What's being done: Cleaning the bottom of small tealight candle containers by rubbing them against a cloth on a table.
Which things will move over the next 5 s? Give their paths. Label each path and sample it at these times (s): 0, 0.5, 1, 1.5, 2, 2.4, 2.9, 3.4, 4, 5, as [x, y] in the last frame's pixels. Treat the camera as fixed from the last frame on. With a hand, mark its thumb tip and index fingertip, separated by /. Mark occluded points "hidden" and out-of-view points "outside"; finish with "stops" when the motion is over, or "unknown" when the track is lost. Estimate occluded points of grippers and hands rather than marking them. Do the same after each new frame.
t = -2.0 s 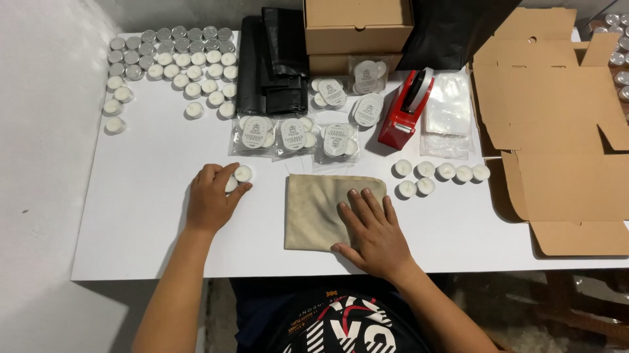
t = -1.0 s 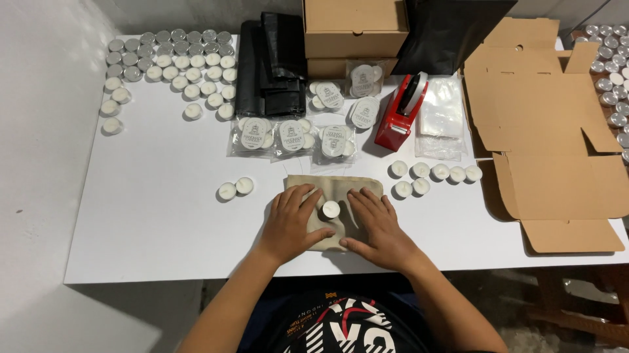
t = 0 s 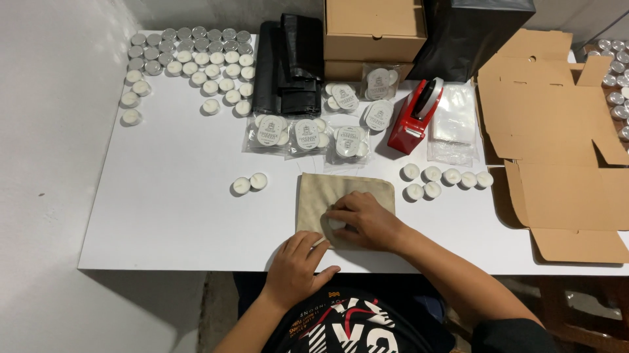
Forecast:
white tealight candle in metal cup: [336, 223] [343, 193] [333, 211] [329, 211] [337, 192] [326, 206] [330, 213] [356, 187] [340, 214] [330, 226]
left hand: [340, 266]/[327, 246] [342, 263]/[326, 245] [343, 263]/[326, 245] [342, 273]/[326, 244] [327, 277]/[327, 244] stops
right hand: [334, 232]/[325, 215] [343, 203]/[337, 188] [334, 216]/[328, 201] [329, 220]/[323, 205] [338, 202]/[335, 187] [325, 214]/[320, 197] [333, 221]/[326, 206] [356, 193]/[352, 179] [341, 223]/[334, 209] [337, 231]/[326, 221]

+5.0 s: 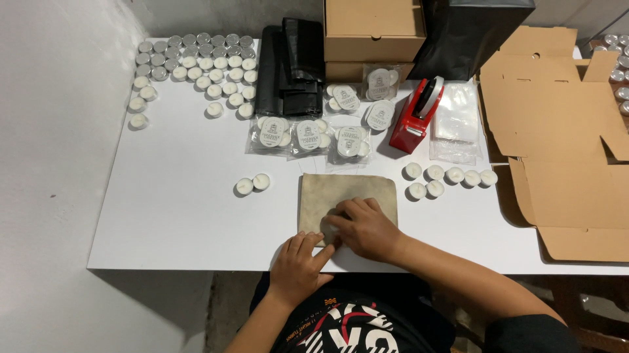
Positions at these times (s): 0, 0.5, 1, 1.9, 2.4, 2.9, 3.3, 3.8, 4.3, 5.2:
white tealight candle in metal cup: [332, 227] [341, 213] [356, 186] [344, 201] [343, 208] [342, 218] [341, 204] [341, 198] [339, 203] [338, 215]
right hand: [339, 232]/[329, 222] [342, 221]/[334, 207] [355, 193]/[351, 181] [343, 208]/[339, 192] [340, 216]/[338, 199] [340, 226]/[334, 210] [338, 215]/[340, 194] [338, 212]/[339, 185] [343, 201]/[339, 193] [337, 225]/[335, 210]

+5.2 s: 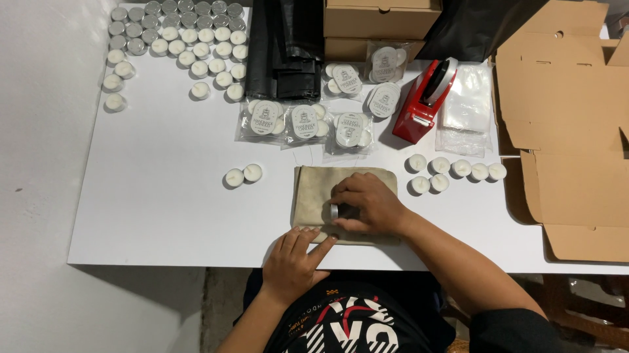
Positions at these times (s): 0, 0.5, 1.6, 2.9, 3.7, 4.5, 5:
white tealight candle in metal cup: [334, 211] [334, 199] [335, 198] [336, 215] [337, 205] [335, 201] [334, 198]
right hand: [333, 222]/[331, 205] [330, 211]/[331, 189] [329, 213]/[332, 185] [333, 225]/[330, 208] [336, 205]/[335, 195] [330, 215]/[331, 191] [329, 213]/[331, 187]

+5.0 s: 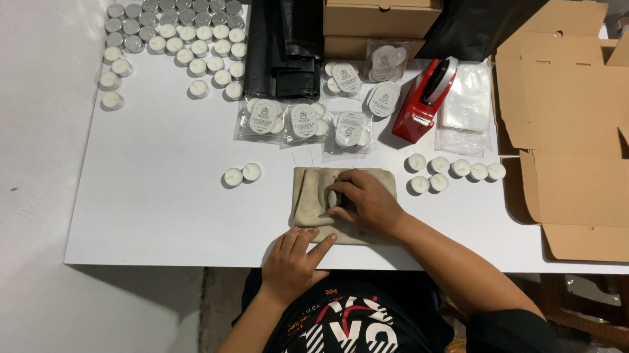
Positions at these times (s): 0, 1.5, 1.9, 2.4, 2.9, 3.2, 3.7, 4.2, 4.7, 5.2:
white tealight candle in metal cup: [333, 198] [337, 206] [339, 201] [378, 219] [457, 200] [457, 192] stops
white tealight candle in metal cup: [233, 176] [233, 176] [233, 176] [233, 176] [233, 176] [233, 176] [233, 176] [224, 178] [330, 207] [330, 211]
left hand: [328, 271]/[332, 237] [329, 274]/[332, 239] [327, 272]/[331, 239] [329, 276]/[329, 239] [335, 272]/[329, 239] [332, 268]/[329, 239] [332, 274]/[320, 238] [231, 186]/[218, 172] [334, 220]/[328, 194] [324, 232]/[320, 190]
right hand: [328, 213]/[330, 188] [332, 217]/[332, 200] [333, 217]/[336, 195] [371, 228]/[378, 209] [444, 204]/[466, 195] [446, 203]/[471, 196] [334, 245]/[338, 204] [328, 250]/[336, 204] [346, 234]/[350, 193] [330, 221]/[327, 202]

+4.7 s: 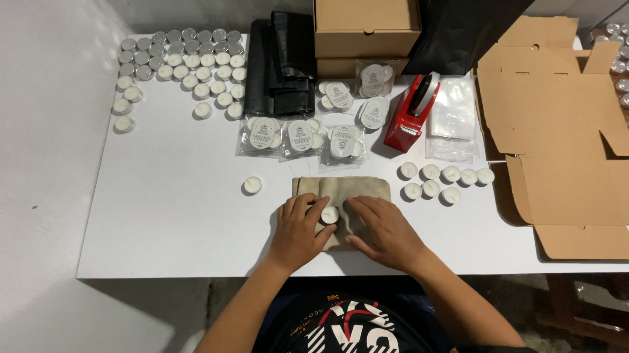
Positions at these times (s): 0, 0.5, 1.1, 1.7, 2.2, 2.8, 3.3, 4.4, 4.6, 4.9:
white tealight candle in metal cup: [329, 214] [330, 218] [338, 203] [348, 189] [338, 209] [336, 199] [337, 205] [338, 208] [338, 202] [336, 214]
left hand: [334, 226]/[327, 202] [325, 239]/[320, 198] [341, 242]/[320, 196] stops
right hand: [346, 239]/[348, 200] [331, 228]/[327, 210] [338, 213]/[337, 196] [348, 200]/[347, 181] [338, 223]/[333, 202] [338, 207]/[336, 190] [336, 214]/[337, 193] [331, 217]/[336, 201] [337, 200]/[336, 190] [334, 225]/[338, 207]

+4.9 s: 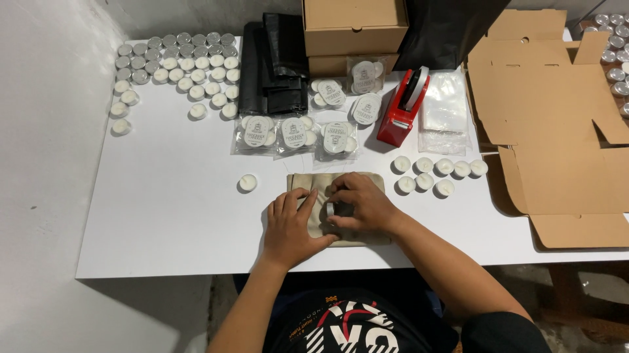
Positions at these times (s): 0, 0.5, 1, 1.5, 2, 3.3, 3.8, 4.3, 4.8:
white tealight candle in metal cup: [330, 209] [331, 203] [332, 191] [333, 191] [332, 190] [474, 194] [460, 188] stops
left hand: [335, 236]/[315, 193] [339, 236]/[314, 193] [339, 237]/[315, 193] [340, 235]/[315, 193] [338, 235]/[315, 194] [334, 236]/[313, 195] [336, 237]/[315, 195] [307, 210]/[291, 183] [260, 192]/[258, 174]
right hand: [328, 220]/[332, 203] [327, 213]/[329, 195] [331, 200]/[331, 181] [332, 194]/[330, 183] [330, 198]/[329, 178] [466, 197]/[481, 180] [454, 199]/[470, 182] [348, 241]/[351, 207] [342, 238]/[344, 209]

